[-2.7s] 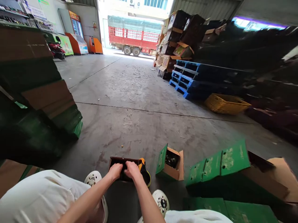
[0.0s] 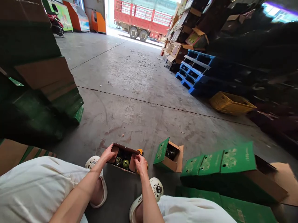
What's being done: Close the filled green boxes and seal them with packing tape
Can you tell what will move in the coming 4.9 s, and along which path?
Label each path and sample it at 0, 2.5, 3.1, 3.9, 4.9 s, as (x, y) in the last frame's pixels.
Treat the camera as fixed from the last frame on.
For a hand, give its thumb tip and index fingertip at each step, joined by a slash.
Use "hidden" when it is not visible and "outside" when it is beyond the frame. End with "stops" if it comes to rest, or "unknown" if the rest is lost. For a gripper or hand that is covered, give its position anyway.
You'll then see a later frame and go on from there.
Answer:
small green cardboard box: (124, 160) (123, 157) (122, 155) (121, 157) (122, 142)
left hand: (114, 154)/(114, 143) (116, 151)/(112, 147) (116, 150)/(112, 146) (108, 130)/(113, 119) (112, 149)/(121, 138)
right hand: (135, 159)/(132, 156) (129, 164)/(134, 156) (124, 157)/(132, 147) (124, 158)/(131, 149) (132, 137)/(131, 136)

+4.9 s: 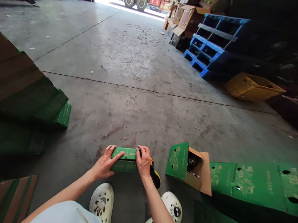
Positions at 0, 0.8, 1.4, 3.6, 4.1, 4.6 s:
yellow tape dispenser: (155, 175) (155, 175) (155, 175) (127, 159) (125, 159) (124, 158)
left hand: (111, 168)/(123, 152) (124, 173)/(133, 151) (127, 172)/(132, 150) (112, 151)/(115, 154) (111, 150)/(112, 154) (91, 146)/(94, 148)
right hand: (138, 150)/(137, 147) (134, 154)/(136, 151) (130, 158)/(132, 150) (124, 158)/(128, 160) unknown

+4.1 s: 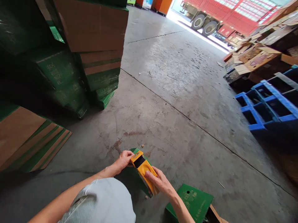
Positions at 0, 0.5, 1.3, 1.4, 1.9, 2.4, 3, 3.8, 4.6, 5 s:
small green cardboard box: (137, 172) (137, 172) (137, 172) (137, 172) (137, 172) (137, 172) (137, 172) (141, 176) stops
yellow tape dispenser: (146, 172) (145, 171) (143, 169) (143, 170) (143, 171) (144, 170) (144, 173) (151, 183) (157, 188) (163, 195)
left hand: (138, 156)/(135, 159) (121, 140)/(120, 143) (122, 138)/(121, 140) (122, 137)/(122, 140) (125, 140)/(124, 143) (128, 147)/(127, 150) (123, 162)/(129, 149) (133, 172)/(138, 160) (130, 186)/(141, 163) (131, 184)/(140, 164)

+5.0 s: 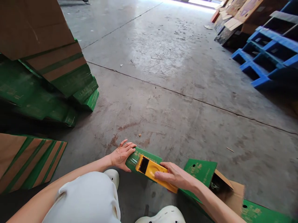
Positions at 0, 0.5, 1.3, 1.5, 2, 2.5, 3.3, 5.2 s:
small green cardboard box: (141, 161) (142, 163) (147, 163) (148, 162) (147, 166) (148, 175) (142, 174) (147, 176)
yellow tape dispenser: (156, 173) (163, 175) (184, 192) (188, 194) (195, 201) outside (179, 204) (178, 191)
left hand: (130, 171)/(136, 151) (129, 172)/(136, 151) (138, 172)/(151, 152) (137, 170)/(151, 152) (142, 180)/(159, 157) (142, 182)/(157, 166) (139, 185)/(154, 178) (132, 176)/(150, 162)
right hand: (154, 172)/(161, 176) (160, 173)/(166, 178) (179, 191)/(184, 193) (187, 193)/(192, 198) (192, 200)/(199, 205) outside (177, 205)/(179, 200) (178, 188)/(177, 187)

